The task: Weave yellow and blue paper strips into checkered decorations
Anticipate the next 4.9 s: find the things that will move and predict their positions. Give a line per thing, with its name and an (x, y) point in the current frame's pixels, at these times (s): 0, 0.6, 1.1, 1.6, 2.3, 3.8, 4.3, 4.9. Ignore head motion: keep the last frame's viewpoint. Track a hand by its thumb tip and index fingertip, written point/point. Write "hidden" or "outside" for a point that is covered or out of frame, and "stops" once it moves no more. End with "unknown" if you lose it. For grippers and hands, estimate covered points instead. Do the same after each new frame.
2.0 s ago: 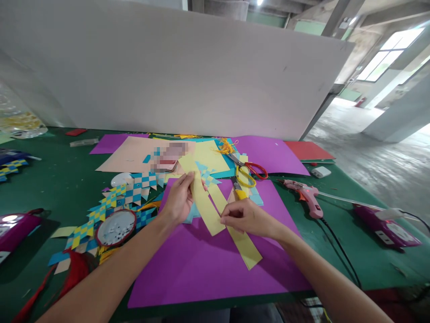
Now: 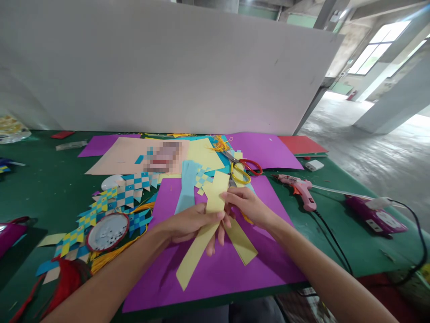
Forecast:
yellow paper strip: (209, 224) (213, 215) (211, 215) (210, 209) (211, 219) (199, 224) (197, 225) (193, 231)
left hand: (226, 213)/(229, 227) (224, 205)/(227, 216) (220, 205)/(224, 215) (217, 203)/(222, 216) (221, 213)/(223, 232) (225, 198)/(223, 203) (221, 198)/(219, 205) (221, 199)/(218, 206)
right hand: (222, 194)/(228, 210) (249, 198)/(234, 190) unknown

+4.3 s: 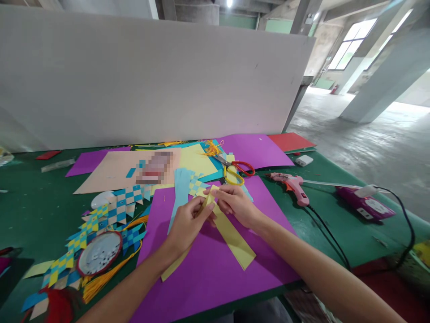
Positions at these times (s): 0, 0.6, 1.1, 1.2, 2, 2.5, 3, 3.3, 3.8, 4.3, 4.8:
yellow paper strip: (192, 235) (189, 243) (187, 246) (186, 246) (187, 245) (187, 243) (188, 242) (187, 241) (188, 239) (193, 235) (198, 232)
right hand: (212, 189)/(205, 196) (210, 192)/(213, 203) (209, 193)/(211, 205) (209, 193)/(211, 204) (209, 194)/(213, 205) (211, 192)/(213, 205) (211, 192)/(217, 206) (211, 192)/(215, 204) (212, 197)/(218, 206) (216, 188)/(219, 196) (213, 196)/(223, 204)

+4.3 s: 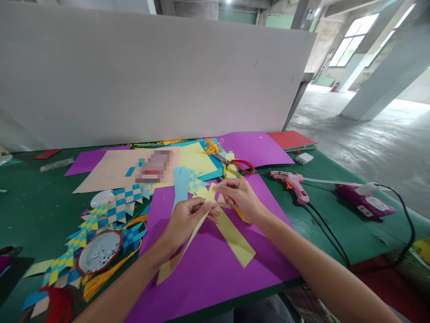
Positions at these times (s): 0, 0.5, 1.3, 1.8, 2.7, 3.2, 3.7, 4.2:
yellow paper strip: (192, 234) (197, 231) (207, 222) (210, 216) (210, 214) (212, 212) (213, 206) (218, 198)
left hand: (214, 201)/(216, 209) (215, 202)/(219, 210) (218, 206)/(221, 216) (219, 209)/(221, 217) stops
right hand: (215, 187)/(218, 195) (212, 194)/(222, 202) (213, 194)/(227, 202) (213, 199)/(226, 206) (212, 196)/(228, 202) (213, 202)/(226, 207) (214, 202)/(225, 206) (216, 197)/(227, 202)

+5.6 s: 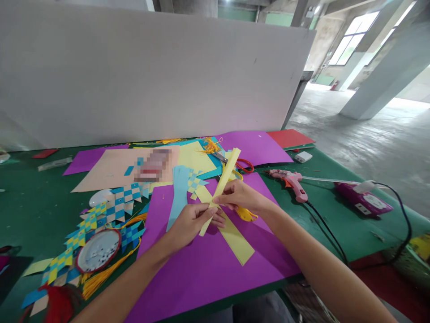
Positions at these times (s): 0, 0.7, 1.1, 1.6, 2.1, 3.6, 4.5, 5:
yellow paper strip: (220, 189) (226, 182) (227, 180) (227, 179) (229, 175) (233, 172) stops
left hand: (220, 208)/(225, 217) (220, 210)/(223, 219) (219, 209)/(223, 216) (219, 210)/(223, 216) (217, 207)/(220, 215) (218, 206)/(217, 213) (213, 200)/(219, 211) (214, 202)/(217, 210)
right hand: (213, 202)/(223, 206) (218, 193)/(226, 198) (217, 198)/(224, 203) (213, 199)/(228, 204) (216, 194)/(228, 200) (216, 195)/(228, 202) (218, 191)/(230, 200) (217, 191)/(227, 199)

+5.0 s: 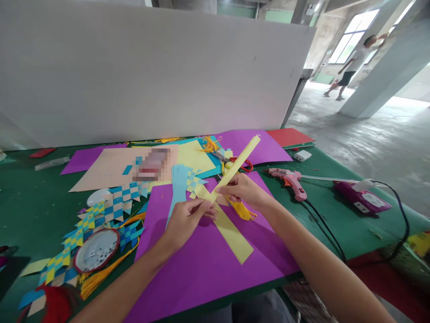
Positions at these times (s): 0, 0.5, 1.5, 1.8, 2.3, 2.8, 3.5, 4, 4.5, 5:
yellow paper strip: (233, 170) (231, 171) (229, 172) (230, 171) (233, 170) (232, 171) (226, 166) (228, 164) (223, 171) (215, 184)
right hand: (216, 190)/(226, 198) (215, 192)/(227, 200) (210, 197)/(218, 202) (213, 195)/(225, 200) (216, 190)/(225, 197) (216, 191)/(227, 198) (210, 200)/(215, 202) (212, 192)/(221, 196) (214, 191)/(224, 195) (212, 195)/(222, 199)

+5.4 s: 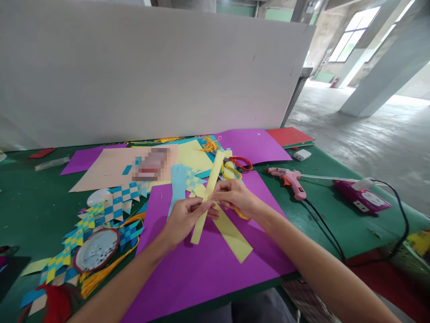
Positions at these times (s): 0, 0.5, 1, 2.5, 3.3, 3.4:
yellow paper strip: (209, 194) (204, 210) (201, 224) (196, 254) (191, 264) (190, 264)
left hand: (215, 202)/(215, 211) (215, 203)/(217, 211) (213, 202)/(216, 212) (213, 204)/(216, 210) (215, 210)/(215, 222) (215, 210)/(216, 222)
right hand: (209, 196)/(220, 200) (210, 196)/(219, 200) (213, 192)/(222, 195) (209, 196)/(218, 202) (218, 207)/(220, 208) (221, 204)/(222, 205)

